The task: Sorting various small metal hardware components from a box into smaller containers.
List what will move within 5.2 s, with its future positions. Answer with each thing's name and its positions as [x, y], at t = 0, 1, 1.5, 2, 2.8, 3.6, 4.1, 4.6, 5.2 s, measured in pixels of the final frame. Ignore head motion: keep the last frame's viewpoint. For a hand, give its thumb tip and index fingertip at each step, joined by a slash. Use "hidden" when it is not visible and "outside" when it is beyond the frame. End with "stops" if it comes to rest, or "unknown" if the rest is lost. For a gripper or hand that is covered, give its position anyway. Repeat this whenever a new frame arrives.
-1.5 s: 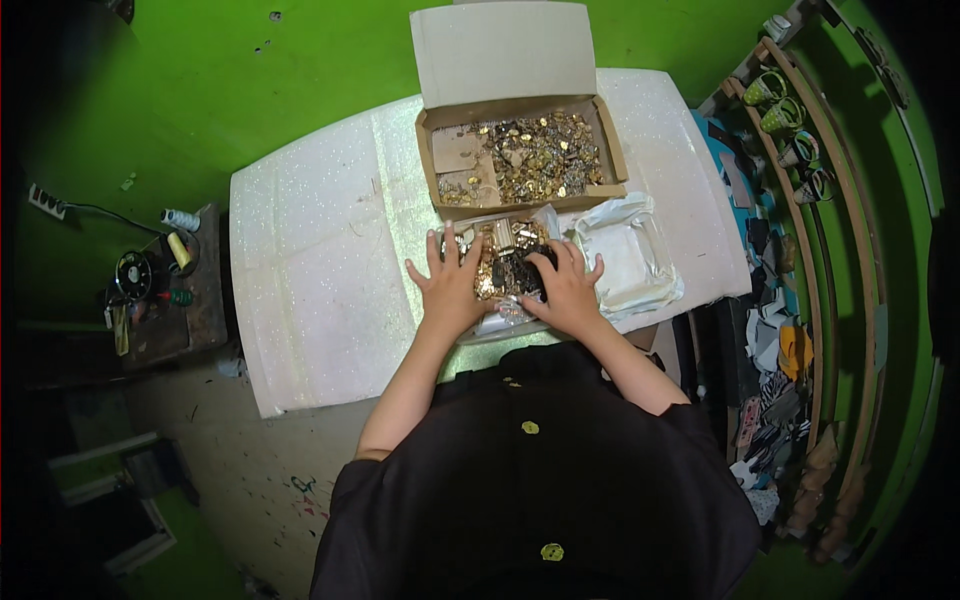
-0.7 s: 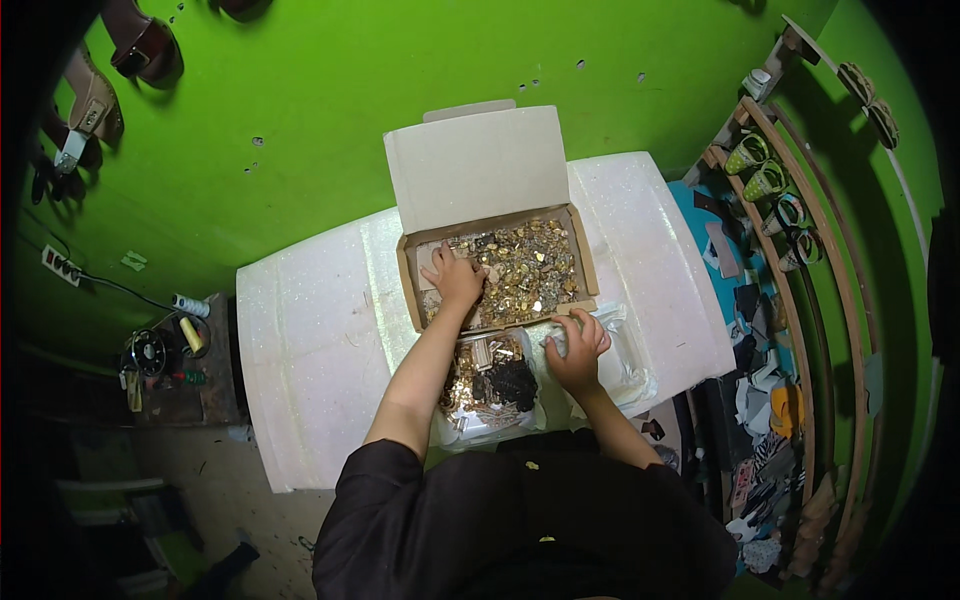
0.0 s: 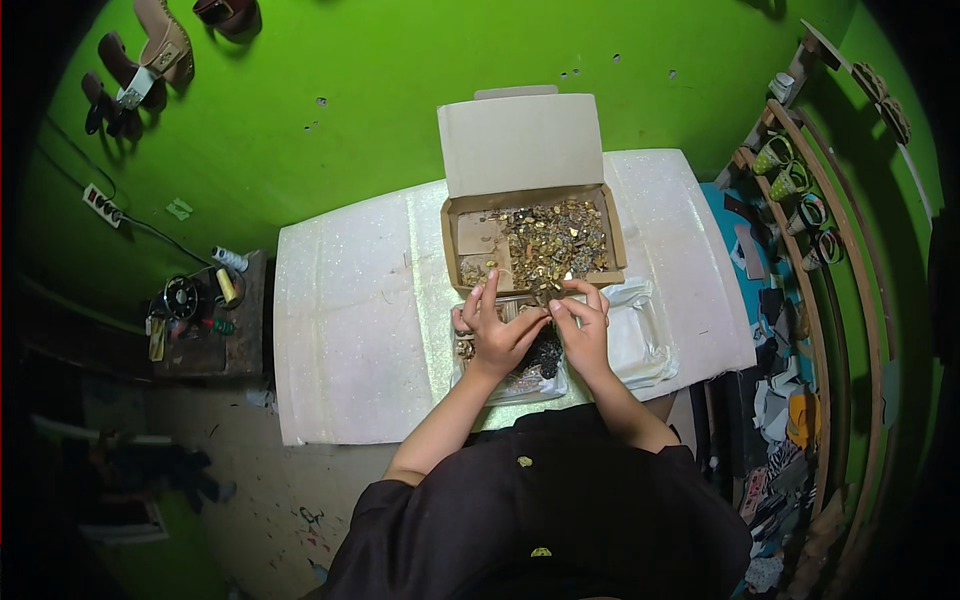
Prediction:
oval metal ornament: [546, 306] [515, 318] [529, 359] [527, 368] hidden hidden hidden hidden hidden
small black wire buckle: hidden hidden hidden hidden hidden hidden [583, 240] [583, 254] [538, 341]
left hand: [542, 317]/[538, 311] [501, 323]/[499, 316] [501, 361]/[511, 353] [513, 378]/[507, 366] [496, 374]/[495, 350] [499, 331]/[498, 294] stops
right hand: [551, 307]/[551, 304] [531, 333]/[532, 328] [551, 361]/[536, 355] [544, 371]/[547, 366] [544, 389]/[545, 378] [590, 298]/[593, 279] [590, 248]/[585, 242] [588, 261]/[591, 254] [545, 351]/[548, 341]

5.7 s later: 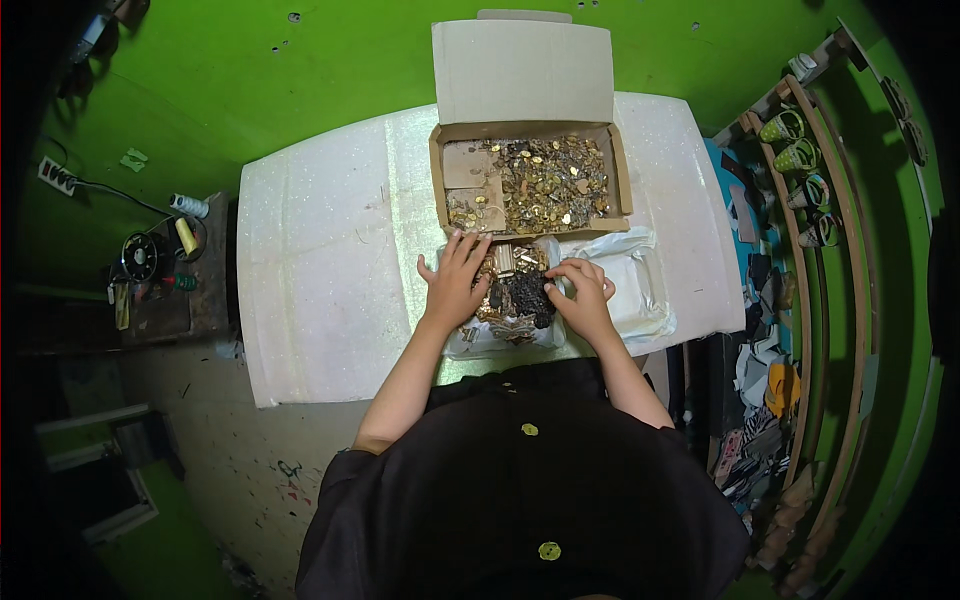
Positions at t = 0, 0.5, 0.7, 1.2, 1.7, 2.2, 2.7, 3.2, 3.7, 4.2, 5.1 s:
small black wire buckle: hidden hidden [515, 169] [536, 176] hidden hidden hidden hidden hidden hidden hidden
right hand: [546, 291]/[549, 282] [517, 182]/[519, 173] [518, 180]/[521, 168] [538, 181]/[539, 176] [551, 291]/[550, 280] [558, 187]/[555, 173] [533, 175]/[537, 158] [531, 171]/[532, 168] [539, 205]/[539, 200] [530, 178]/[521, 163] [542, 160]/[545, 156]

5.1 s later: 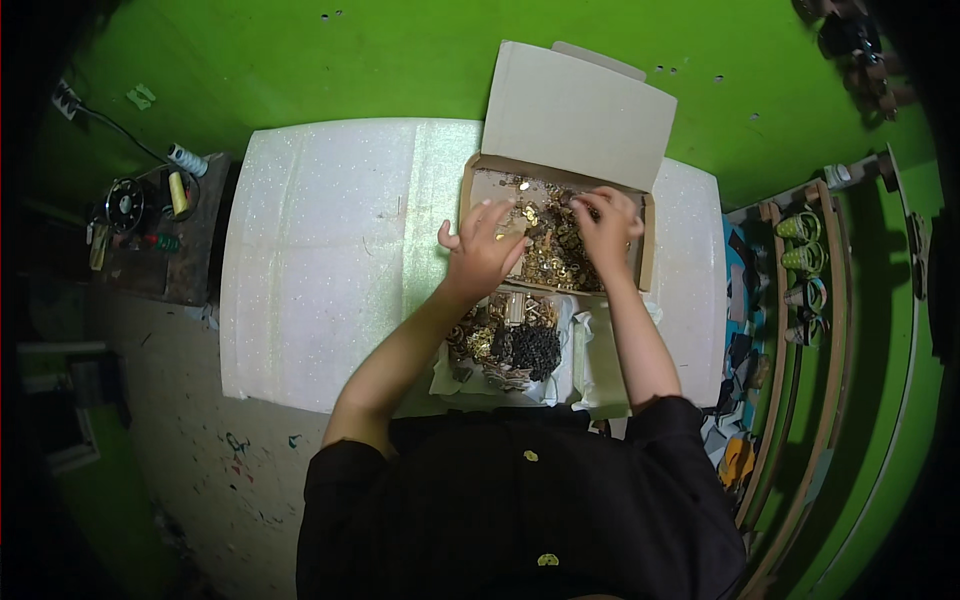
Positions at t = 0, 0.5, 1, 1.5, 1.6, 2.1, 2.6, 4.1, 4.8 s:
dark square metal clasp: [528, 237] [513, 247] [504, 253] [475, 363] [468, 362] [459, 365] stops
dark metal clasp with gold edge: [571, 201] [588, 251] [590, 287] [543, 329] [537, 332] [478, 360] [476, 374] hidden hidden
round gold buckle with center bar: hidden hidden hidden hidden hidden hidden hidden [577, 234] [571, 267]
left hand: [520, 245]/[515, 240] [500, 260]/[497, 254] [491, 269]/[485, 260] [463, 374]/[463, 365] [459, 377]/[458, 370] [446, 371]/[451, 360] [443, 348]/[448, 331] [502, 321]/[511, 270] [508, 320]/[507, 308]
right hand: [576, 213]/[579, 208] [593, 262]/[598, 256] [594, 296]/[598, 291] [546, 336]/[551, 328] [543, 338]/[547, 330] [483, 364]/[485, 357] [489, 349]/[492, 339] [593, 237]/[595, 237] [586, 265]/[589, 261]

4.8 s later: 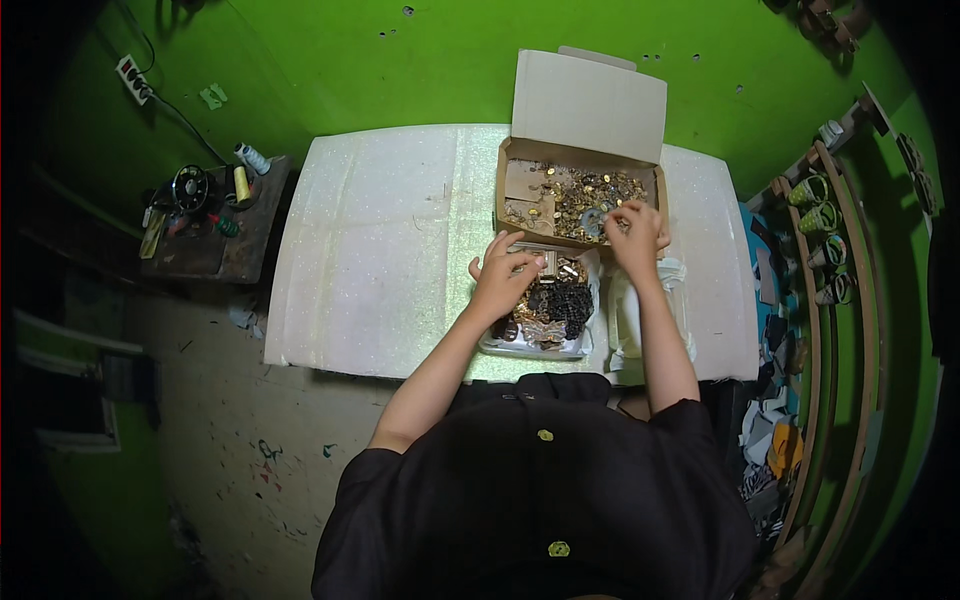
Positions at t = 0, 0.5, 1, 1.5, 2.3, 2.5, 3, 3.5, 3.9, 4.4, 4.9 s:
round gold buckle with center bar: [594, 220] [543, 291] [533, 336] [539, 329] stops
round textured metal ornament: hidden hidden hidden hidden hidden hidden hidden hidden hidden [578, 225] [540, 296]
left hand: [543, 269]/[541, 264] [526, 278]/[528, 276] [514, 326]/[513, 322] [494, 345]/[483, 322] [502, 331]/[494, 304] [524, 297]/[520, 269] [555, 292]/[553, 249] [551, 272]/[553, 242] [554, 229]/[553, 210] [575, 239]/[566, 227] [527, 302]/[521, 298]
right hand: [608, 224]/[611, 222] [553, 300]/[551, 288] [533, 345]/[533, 307] [548, 337]/[539, 308] [556, 328]/[552, 295] [579, 310]/[577, 280] [608, 223]/[607, 220] [572, 223]/[572, 206] [574, 217]/[574, 211] [590, 229]/[586, 229] [561, 296]/[560, 271]

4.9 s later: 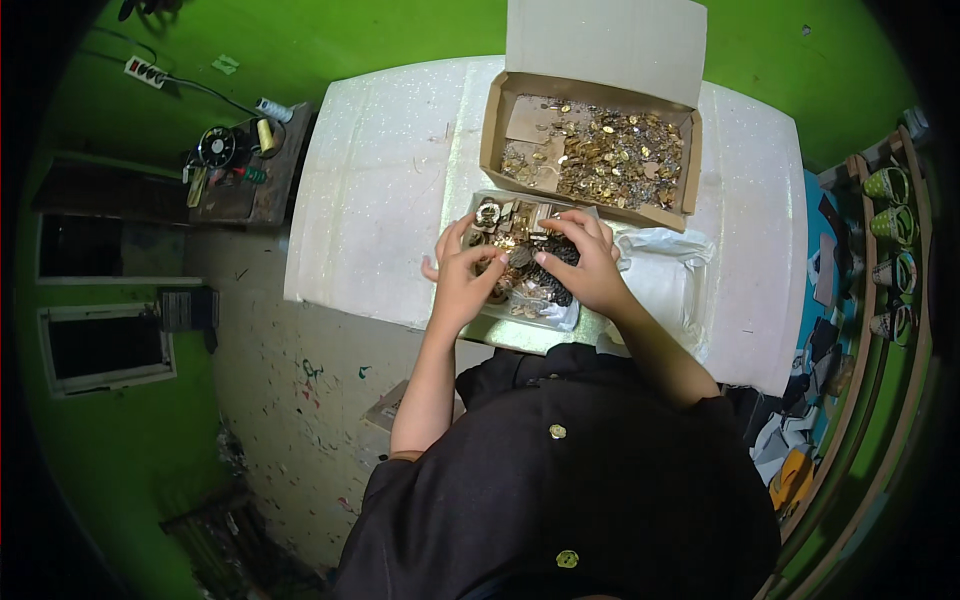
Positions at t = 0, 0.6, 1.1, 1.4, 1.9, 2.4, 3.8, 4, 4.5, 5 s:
gold ring buckle: hidden hidden hidden hidden hidden [580, 166] [567, 167] [520, 199] [498, 291] [490, 284]
thin metal ring buckle: hidden hidden hidden hidden hidden hidden [635, 160] [626, 188] [574, 240] [542, 273]
left hand: [506, 264]/[502, 257] [472, 272]/[468, 259] [556, 229]/[545, 185] [564, 235]/[555, 198] [561, 230]/[554, 197] [577, 184]/[581, 169] [567, 171]/[561, 170] [517, 208]/[512, 207] [495, 287]/[489, 289] [479, 279]/[478, 273]
right hand: [542, 261]/[547, 231] [571, 268]/[576, 232] [630, 223]/[633, 196] [605, 160]/[595, 148] [613, 169]/[613, 169] [636, 181]/[637, 178] [637, 159]/[638, 162] [624, 184]/[627, 186] [582, 248]/[587, 239] [551, 277]/[554, 268]

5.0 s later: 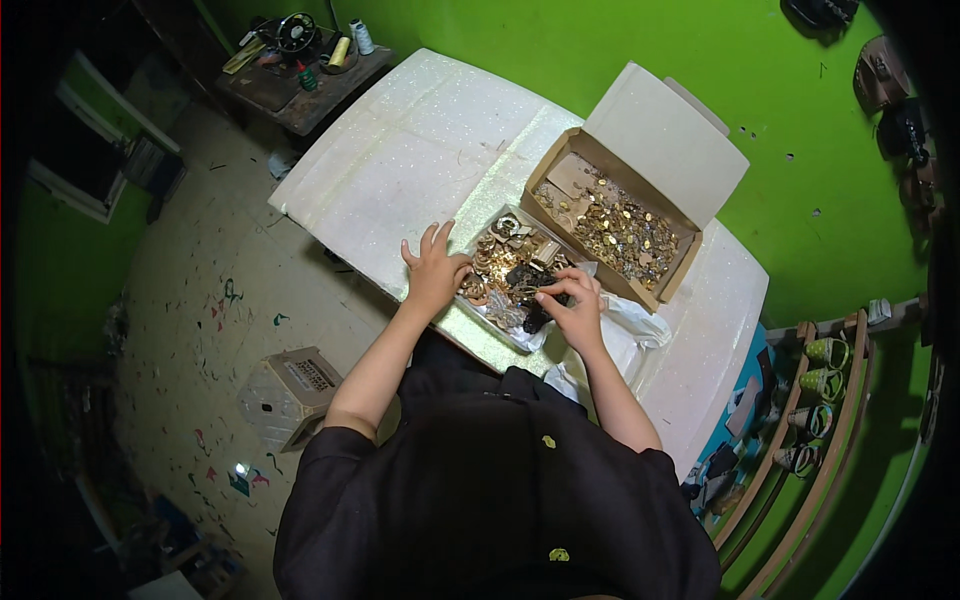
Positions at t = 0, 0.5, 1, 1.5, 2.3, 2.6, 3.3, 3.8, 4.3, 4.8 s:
thin metal ring buckle: [530, 294] [473, 288] hidden hidden hidden hidden hidden hidden hidden hidden
left hand: [466, 276]/[468, 271] [448, 274]/[460, 261] [449, 275]/[459, 262] [514, 255]/[526, 223] [531, 281]/[556, 248] [537, 265]/[556, 247] [574, 222]/[586, 206] [561, 209]/[579, 185] [557, 203]/[577, 181] [564, 208]/[580, 193]
right hand: [536, 300]/[541, 295] [480, 293]/[478, 285] [489, 299]/[483, 293] [536, 290]/[532, 280] [598, 281]/[614, 247] [601, 280]/[613, 251] [609, 275]/[629, 249] [598, 252]/[611, 224] [624, 253]/[626, 241] [593, 259]/[597, 242]

